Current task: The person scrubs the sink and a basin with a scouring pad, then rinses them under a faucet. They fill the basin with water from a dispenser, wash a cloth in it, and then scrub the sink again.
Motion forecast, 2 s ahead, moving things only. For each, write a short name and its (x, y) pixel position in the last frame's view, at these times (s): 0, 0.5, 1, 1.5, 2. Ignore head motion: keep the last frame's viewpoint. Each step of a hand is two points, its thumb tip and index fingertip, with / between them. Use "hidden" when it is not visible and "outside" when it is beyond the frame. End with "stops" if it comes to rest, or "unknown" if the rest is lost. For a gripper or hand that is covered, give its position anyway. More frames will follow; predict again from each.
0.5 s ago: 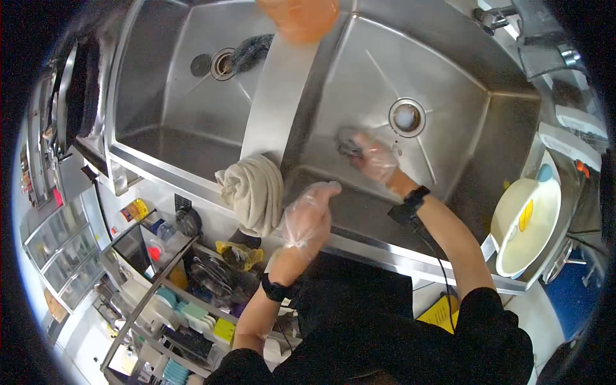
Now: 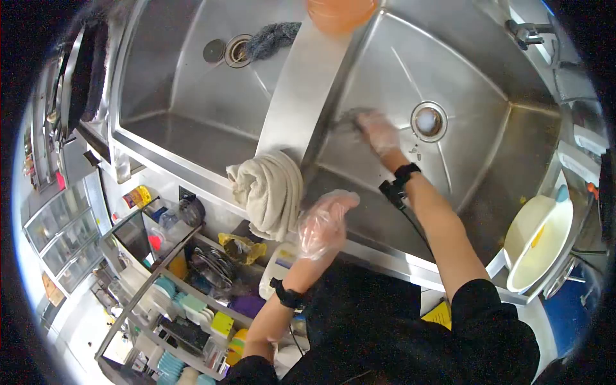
gray scouring pad: (350, 120) (366, 178) (389, 138) (420, 118) (421, 149)
left hand: (335, 218)/(352, 201) (342, 211)/(364, 199) (354, 212)/(370, 201) (351, 211)/(373, 199) (355, 210)/(379, 198)
right hand: (365, 126)/(360, 119) (379, 180)/(368, 176) (398, 149)/(398, 133) (422, 123)/(424, 112) (422, 148)/(431, 140)

